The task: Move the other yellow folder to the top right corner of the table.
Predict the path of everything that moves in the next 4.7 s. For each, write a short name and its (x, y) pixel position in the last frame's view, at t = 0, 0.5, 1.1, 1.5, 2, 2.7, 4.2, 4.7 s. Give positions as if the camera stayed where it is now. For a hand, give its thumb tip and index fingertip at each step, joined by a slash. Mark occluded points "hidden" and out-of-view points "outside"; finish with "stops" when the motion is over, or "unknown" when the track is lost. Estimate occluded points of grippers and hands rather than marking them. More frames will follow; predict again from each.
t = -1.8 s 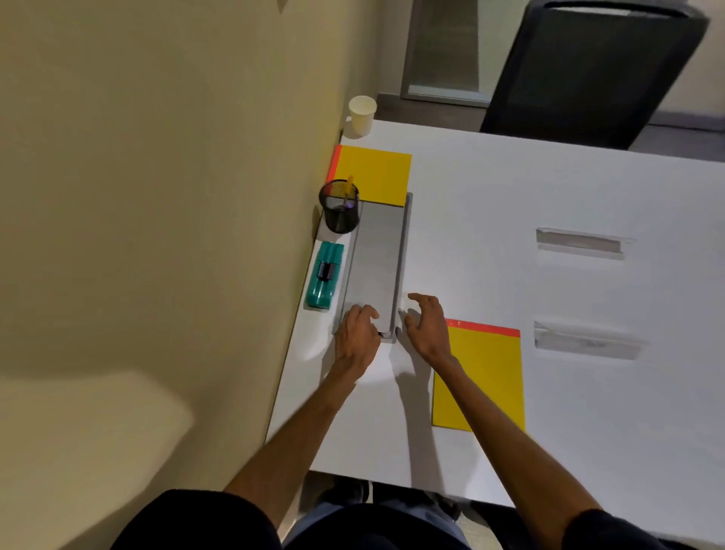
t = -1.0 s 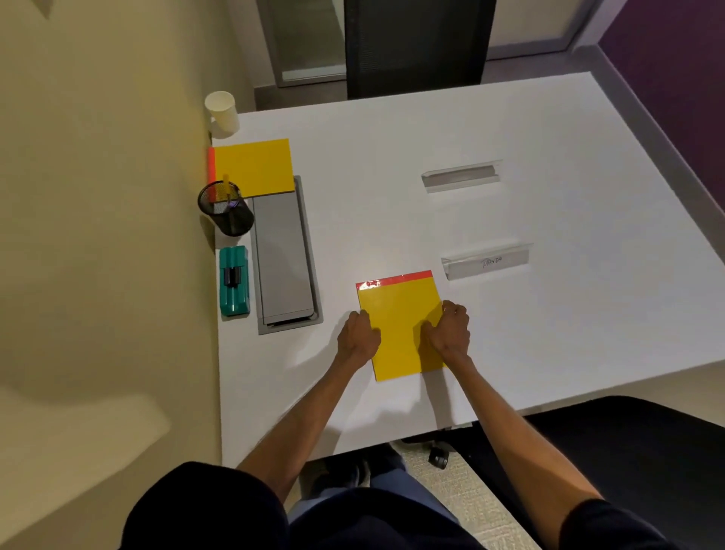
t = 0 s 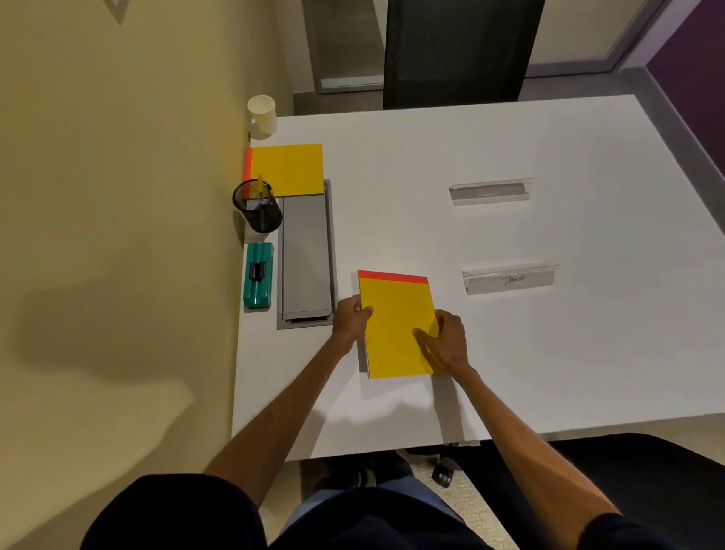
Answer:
yellow folder with red spine: (400, 325) (348, 284) (330, 312) (312, 341) (302, 359) (286, 357) stops
left hand: (370, 310)/(365, 315) (321, 291)/(321, 286) (282, 324)/(269, 319) (292, 362)/(257, 358) (285, 385)/(249, 380) (283, 388)/(261, 362) (272, 309)/(252, 286) (271, 315)/(247, 290)
right hand: (413, 329)/(431, 332) (383, 294)/(413, 284) (370, 300)/(384, 277) (345, 322)/(355, 294) (338, 336)/(345, 311) (317, 350)/(327, 306) (267, 288)/(262, 255) (273, 284)/(267, 254)

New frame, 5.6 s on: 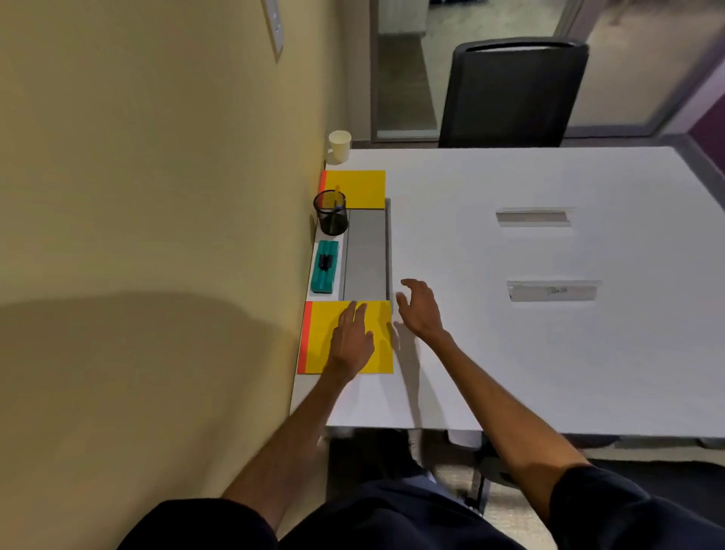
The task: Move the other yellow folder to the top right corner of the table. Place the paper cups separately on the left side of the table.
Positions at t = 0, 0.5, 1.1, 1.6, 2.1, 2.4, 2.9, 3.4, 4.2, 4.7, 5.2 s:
left hand: (370, 331)/(362, 305) (466, 323)/(460, 301) outside outside outside outside outside outside outside outside outside
right hand: (399, 294)/(403, 283) (528, 301)/(531, 291) outside outside outside outside outside outside outside outside outside

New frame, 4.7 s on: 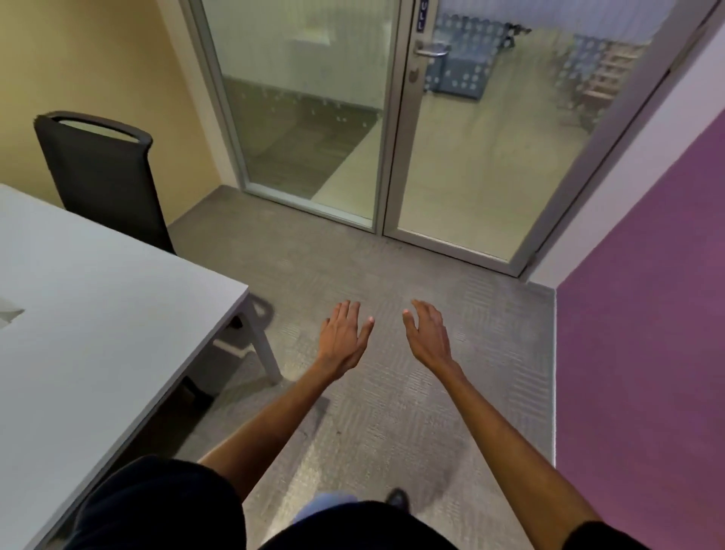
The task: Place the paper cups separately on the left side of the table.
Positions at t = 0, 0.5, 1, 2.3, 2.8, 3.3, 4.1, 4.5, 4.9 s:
left hand: (370, 317)/(356, 304) (357, 252)/(340, 249) (321, 173)/(308, 176) (213, 106)/(201, 119) (148, 88)/(139, 102) (93, 90)/(82, 105) (5, 114)/(4, 133) outside outside
right hand: (407, 311)/(414, 301) (382, 242)/(385, 238) (344, 164)/(346, 163) (222, 100)/(221, 103) (160, 85)/(160, 88) (105, 89)/(100, 91) (18, 112)/(11, 120) outside outside

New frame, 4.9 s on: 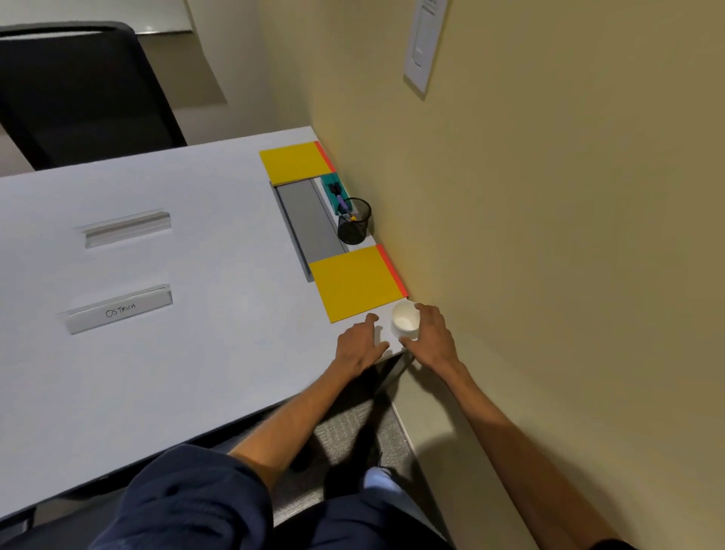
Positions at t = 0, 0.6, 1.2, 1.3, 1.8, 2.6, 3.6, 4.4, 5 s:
white paper cup: (407, 318) (392, 307) (311, 267) (291, 266) (149, 305) outside outside outside outside
white paper cup: (404, 327) (383, 320) (301, 281) (281, 282) (121, 347) outside outside outside outside
left hand: (389, 342)/(375, 319) (397, 338)/(379, 306) (323, 287)/(297, 269) (304, 290)/(274, 271) (157, 355)/(109, 346) outside outside outside outside
right hand: (402, 341)/(418, 309) (386, 318)/(394, 288) (304, 276)/(309, 250) (286, 276)/(290, 248) (157, 296)/(162, 266) outside outside outside outside

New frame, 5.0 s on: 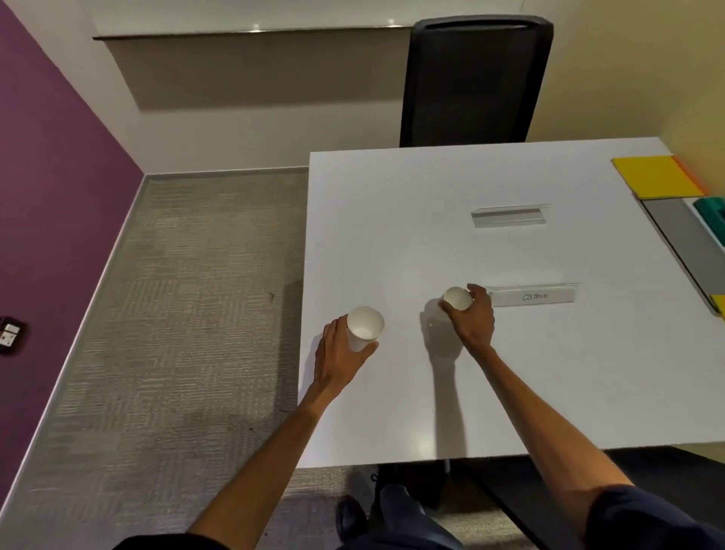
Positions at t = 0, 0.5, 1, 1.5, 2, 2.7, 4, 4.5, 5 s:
white paper cup: (364, 328) (366, 317) (375, 315) (345, 308) (243, 336) (41, 375) (170, 126) (221, 67) (291, 57)
left hand: (378, 344)/(350, 318) (379, 334)/(354, 310) (385, 335)/(362, 309) (357, 330)/(333, 303) (256, 355)/(228, 333) (62, 400)/(28, 372) (165, 143)/(161, 125) (215, 81)/(215, 65) (284, 68)/(288, 56)
right hand: (441, 301)/(469, 287) (440, 293)/(475, 277) (438, 288)/(476, 273) (363, 301)/(374, 276) (241, 351)/(245, 313) (30, 389)/(37, 354) (163, 126)/(179, 118) (215, 66)/(232, 63) (285, 55)/(300, 51)

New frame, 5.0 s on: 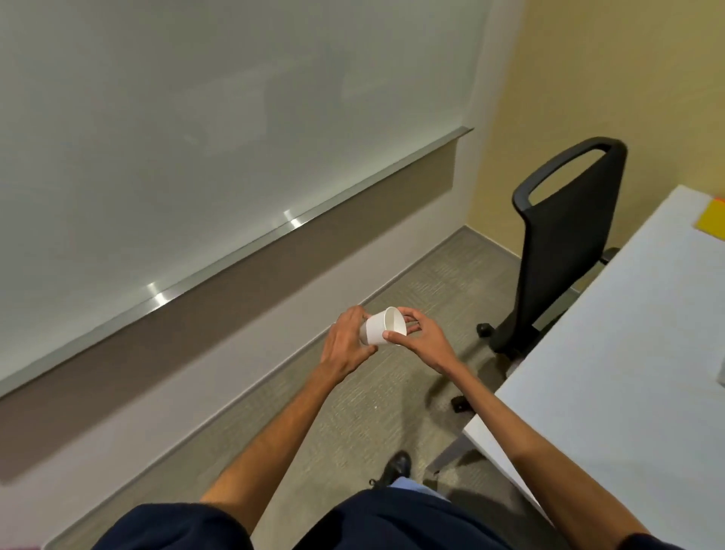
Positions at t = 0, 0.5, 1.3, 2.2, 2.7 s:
white paper cup: (384, 327) (489, 303) (692, 364) outside outside
left hand: (376, 346)/(369, 323) (478, 320)/(477, 298) (673, 362)/(683, 350) (705, 387)/outside (697, 377)/outside
right hand: (386, 335)/(394, 312) (487, 304)/(503, 293) (666, 355)/(723, 372) outside (722, 401)/outside

